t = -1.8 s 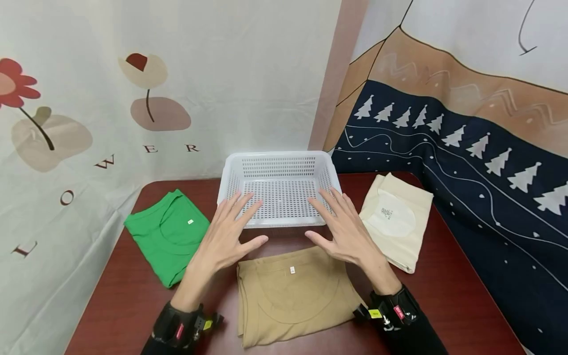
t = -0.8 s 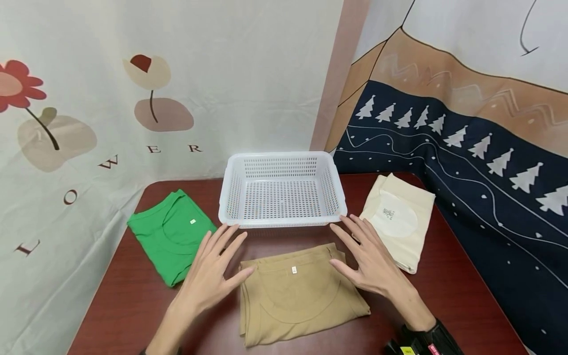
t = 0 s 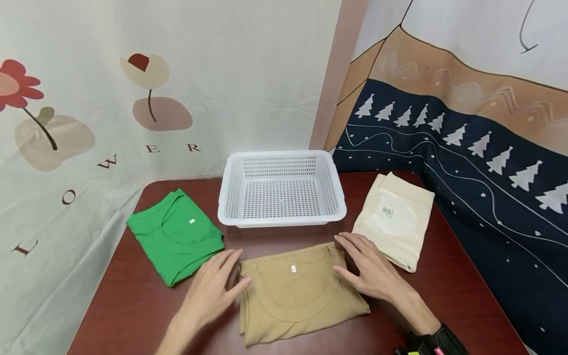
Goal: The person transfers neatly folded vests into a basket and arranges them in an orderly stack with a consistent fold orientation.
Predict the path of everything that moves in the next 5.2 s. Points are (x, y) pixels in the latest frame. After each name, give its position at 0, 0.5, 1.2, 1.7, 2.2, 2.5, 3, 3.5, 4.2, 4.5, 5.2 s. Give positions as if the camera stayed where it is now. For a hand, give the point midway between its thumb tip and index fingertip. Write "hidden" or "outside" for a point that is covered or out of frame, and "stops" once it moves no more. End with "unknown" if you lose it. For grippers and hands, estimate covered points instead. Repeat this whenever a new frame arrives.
folded tan vest: (298, 294) (298, 294) (298, 294) (298, 295) (299, 296) (298, 295) (298, 294) (299, 294) (299, 293) (296, 288) (294, 273)
left hand: (246, 266) (247, 268) (251, 273) (252, 274) (252, 273) (251, 276) (254, 296) (253, 300) (255, 297) (251, 292) (245, 277)
right hand: (338, 254) (333, 252) (327, 251) (326, 256) (330, 258) (335, 257) (348, 275) (348, 275) (349, 274) (348, 270) (349, 257)

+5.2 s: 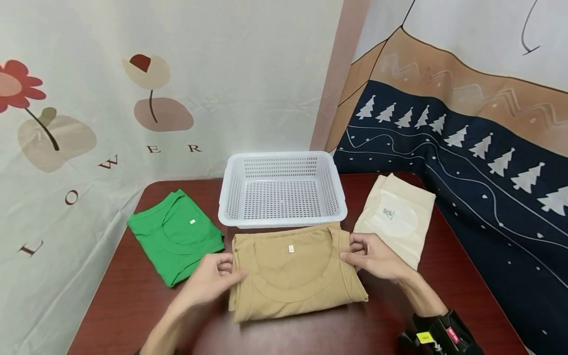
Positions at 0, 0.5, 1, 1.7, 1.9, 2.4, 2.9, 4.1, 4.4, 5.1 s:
folded tan vest: (295, 274) (291, 260) (288, 244) (284, 227) (284, 223) (284, 206) (283, 189) (280, 169) (280, 167) (280, 175)
left hand: (245, 277) (240, 260) (238, 241) (233, 222) (233, 216) (233, 197) (234, 179) (237, 156) (239, 156) (240, 167)
right hand: (349, 259) (344, 247) (339, 226) (336, 210) (337, 204) (336, 190) (334, 175) (326, 155) (324, 155) (322, 164)

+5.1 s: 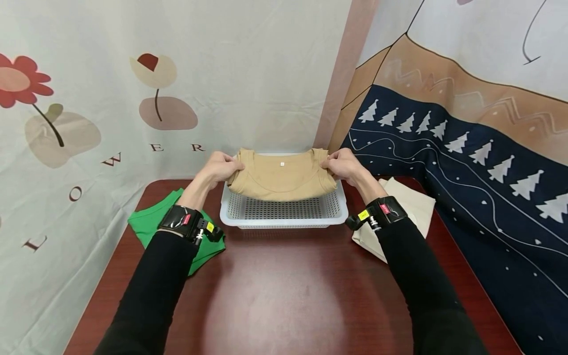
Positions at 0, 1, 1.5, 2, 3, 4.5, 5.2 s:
folded tan vest: (282, 177) (283, 187) (284, 189) (283, 193) (285, 194) (270, 200) (270, 200)
left hand: (243, 167) (243, 178) (243, 181) (246, 182) (249, 184) (258, 182) (262, 170)
right hand: (325, 166) (323, 177) (322, 179) (319, 182) (318, 188) (305, 169) (302, 164)

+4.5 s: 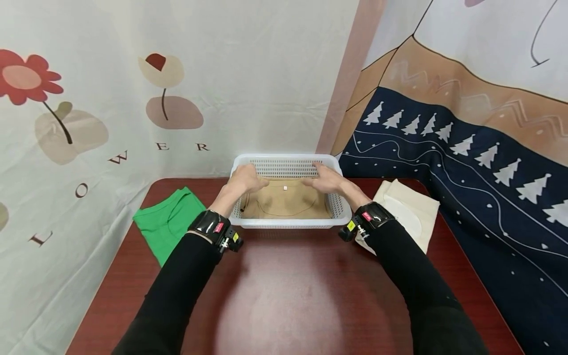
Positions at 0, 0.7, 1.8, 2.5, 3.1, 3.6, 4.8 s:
left hand: (262, 182) (266, 170) (276, 170) (293, 177) (322, 187) (350, 199) (391, 248)
right hand: (309, 169) (306, 165) (308, 173) (321, 185) (349, 189) (373, 193) (413, 190)

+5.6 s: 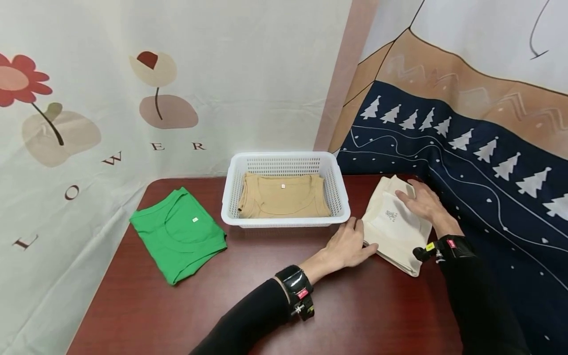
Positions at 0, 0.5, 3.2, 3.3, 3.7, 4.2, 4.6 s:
folded cream vest: (397, 224) (396, 221) (407, 238) (408, 236) (407, 236) (410, 233) (415, 226)
left hand: (370, 235) (371, 235) (369, 247) (368, 245) (367, 243) (373, 239) (381, 232)
right hand: (409, 183) (413, 187) (438, 233) unknown

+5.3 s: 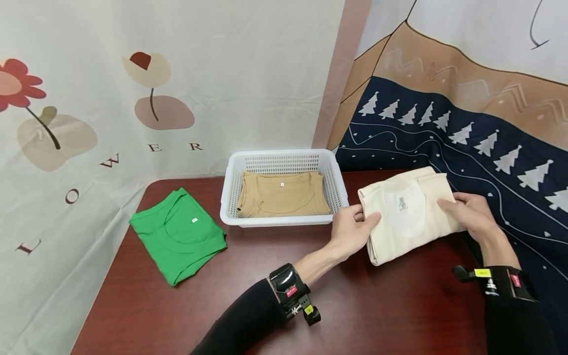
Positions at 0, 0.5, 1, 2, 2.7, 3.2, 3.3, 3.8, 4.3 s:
folded cream vest: (409, 214) (402, 203) (384, 193) (340, 180) (302, 176) (286, 171) stops
left hand: (384, 213) (369, 197) (344, 183) (291, 168) (254, 164) (235, 159) stops
right hand: (448, 198) (445, 189) (431, 181) (387, 169) (350, 164) (333, 161) (332, 160) (328, 159) (327, 165)

